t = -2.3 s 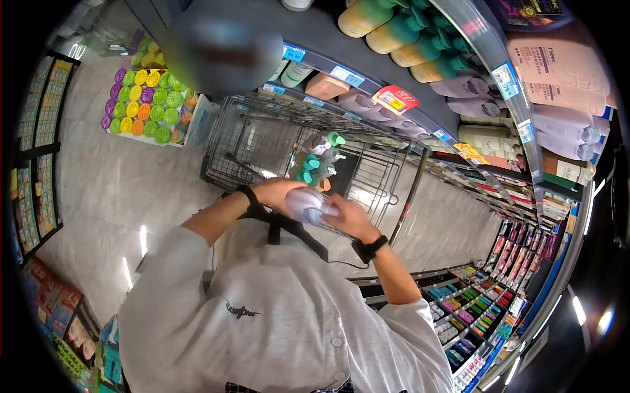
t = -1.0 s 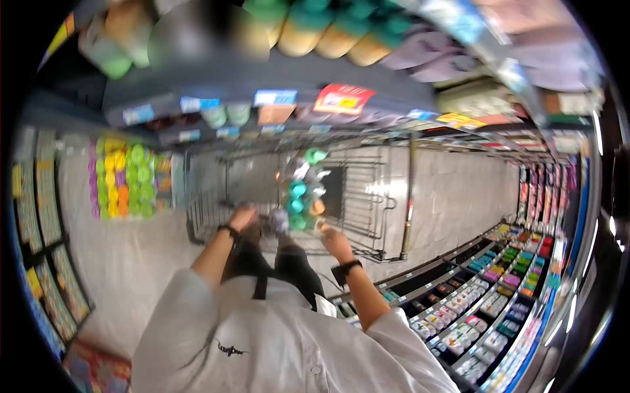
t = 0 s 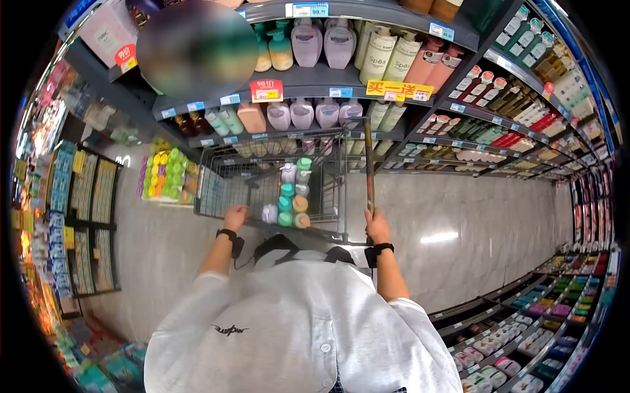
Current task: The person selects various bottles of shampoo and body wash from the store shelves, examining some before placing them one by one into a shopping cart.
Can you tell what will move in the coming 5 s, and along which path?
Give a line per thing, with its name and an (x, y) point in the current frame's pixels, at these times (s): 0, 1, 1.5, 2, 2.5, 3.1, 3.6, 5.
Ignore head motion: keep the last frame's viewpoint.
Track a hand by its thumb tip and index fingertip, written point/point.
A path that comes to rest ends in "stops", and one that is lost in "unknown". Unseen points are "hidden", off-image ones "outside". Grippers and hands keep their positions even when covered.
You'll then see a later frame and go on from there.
metal shopping cart: (281, 185) (328, 197) (343, 195) (364, 193) (375, 191) (399, 196) stops
pale green Spes pump bottle: (377, 56) (377, 56) (377, 56) (377, 56) (377, 56) (377, 54) (373, 52) (390, 199)
left hand: (244, 204)/(247, 204) (274, 234)/(273, 231) (289, 229)/(286, 226) (279, 219)/(279, 217) (294, 216)/(297, 214) (304, 173)/(304, 171) (368, 67)/(360, 48) (383, 191)/(380, 199)
right hand: (367, 208)/(372, 212) (424, 243)/(426, 245) (433, 245)/(434, 249) (433, 217)/(446, 213) (386, 74)/(394, 57) (380, 51)/(392, 40) (373, 49)/(388, 33) (392, 194)/(403, 185)

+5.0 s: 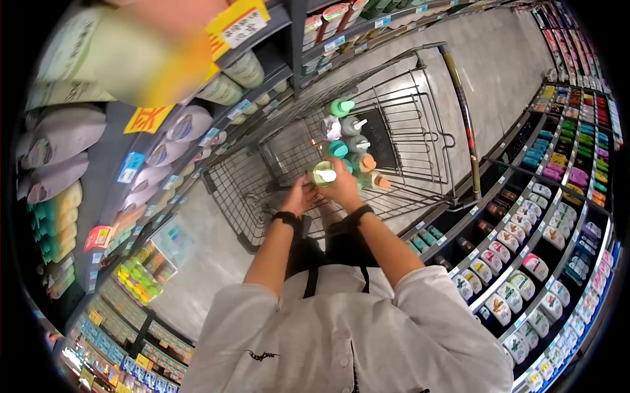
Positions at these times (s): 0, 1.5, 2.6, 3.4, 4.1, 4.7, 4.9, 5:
pale green Spes pump bottle: hidden (79, 84) (76, 106) (297, 200) (318, 151) (323, 155) stops
left hand: (306, 171)/(311, 171) (72, 154)/(82, 104) (106, 152)/(67, 114) (301, 217)/(286, 178) (305, 144)/(312, 148) (247, 154)/(256, 150) (175, 135)/(186, 123) (135, 109)/(135, 82)

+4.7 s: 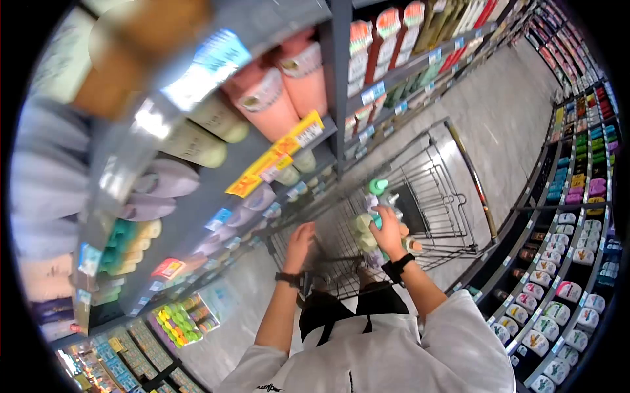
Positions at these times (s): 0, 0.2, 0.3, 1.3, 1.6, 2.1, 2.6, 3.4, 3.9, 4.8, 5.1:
pink pump bottle: (264, 102) (264, 102) (264, 102) (265, 145) (318, 208) (382, 203) (402, 226) (359, 228) (357, 206) stops
left hand: (308, 222)/(313, 220) (268, 200)/(274, 194) (250, 179)/(248, 162) (269, 204)/(234, 159) (318, 261)/(314, 217) (377, 249)/(354, 219) (344, 235)/(368, 227) (331, 233)/(344, 236) (343, 199)/(350, 201) (339, 222)/(340, 216) (303, 215)/(309, 208)
right hand: (371, 220)/(374, 206) (335, 197)/(333, 176) (303, 168)/(302, 136) (235, 200)/(226, 130) (305, 204)/(316, 159) (390, 243)/(395, 198) (412, 268)/(408, 216) (357, 242)/(363, 212) (347, 206)/(359, 190) (369, 220)/(368, 213) (353, 183)/(348, 171)

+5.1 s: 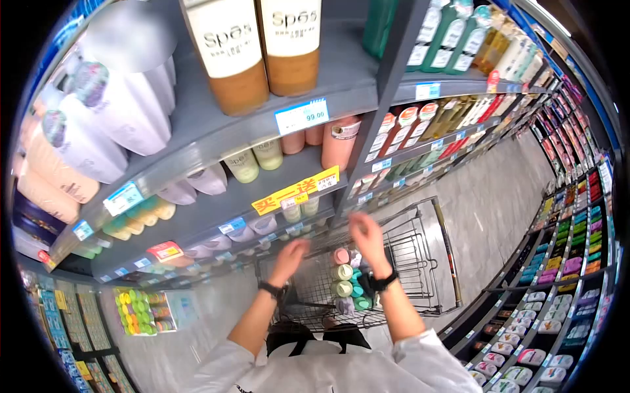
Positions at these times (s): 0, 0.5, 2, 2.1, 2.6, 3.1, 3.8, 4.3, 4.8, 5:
metal shopping cart: (354, 272) (354, 272) (354, 272) (354, 272) (354, 272) (354, 272) (354, 272) (354, 272) (368, 281) (365, 283)
pink pump bottle: (339, 143) (339, 142) (354, 275) (352, 281) (344, 309) (342, 300) (337, 310) (331, 302) stops
left hand: (304, 243)/(308, 240) (353, 134)/(336, 109) (302, 280)/(315, 268) (300, 282)/(314, 273) (307, 293)/(313, 308) (321, 300)/(318, 299) (322, 305)/(321, 307) (268, 304)/(266, 310) (276, 304)/(276, 306) (272, 303)/(273, 309)
right hand: (352, 225)/(351, 215) (346, 148)/(360, 127) (379, 316)/(378, 260) (384, 318)/(388, 263) (353, 332)/(336, 315) (328, 306)/(334, 293) (326, 306)/(326, 303) (361, 306)/(364, 303) (408, 354)/(404, 355) (437, 330)/(438, 328)

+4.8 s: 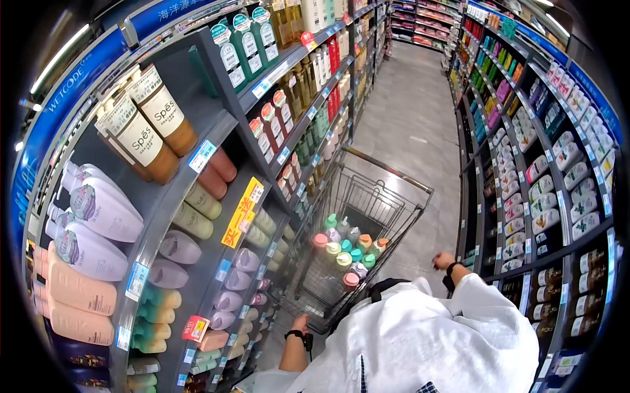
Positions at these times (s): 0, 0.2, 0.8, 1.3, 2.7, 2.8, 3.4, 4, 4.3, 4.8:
metal shopping cart: (354, 241) (355, 244) (344, 238) (355, 213) (360, 184) (376, 174) stops
red bottle with black cap: (263, 142) (263, 142) (263, 142) (263, 142) (263, 142) (261, 139) (270, 141) (328, 169) (361, 196) (376, 197)
left hand: (306, 311)/(309, 314) (304, 314)/(310, 318) (355, 306)/(353, 309) (363, 299)/(357, 301) (347, 236)/(347, 238) (335, 221)/(335, 222) (267, 157)/(277, 146) (310, 174)/(315, 162) (352, 197)/(357, 194) (367, 200)/(373, 202)
right hand: (432, 257)/(432, 261) (432, 221)/(432, 219) (411, 181)/(407, 170) (415, 161)/(411, 152) (269, 123)/(256, 106) (258, 122)/(248, 108) (279, 130)/(263, 116) (355, 145)/(347, 141) (375, 172)/(359, 166) (380, 187)/(373, 182)

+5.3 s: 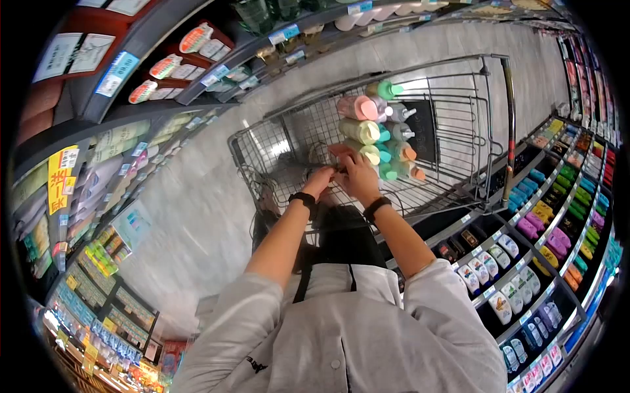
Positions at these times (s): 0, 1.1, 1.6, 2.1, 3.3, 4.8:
red bottle with black cap: (341, 159) hidden (324, 183) stops
red bottle with black cap: (74, 54) (118, 3) (86, 52) (176, 123) (346, 138) (239, 288)
left hand: (331, 164)/(338, 164) (30, 161)/(51, 99) (44, 136)/(60, 91) (95, 176)/(132, 126) (339, 135)/(338, 140) unknown

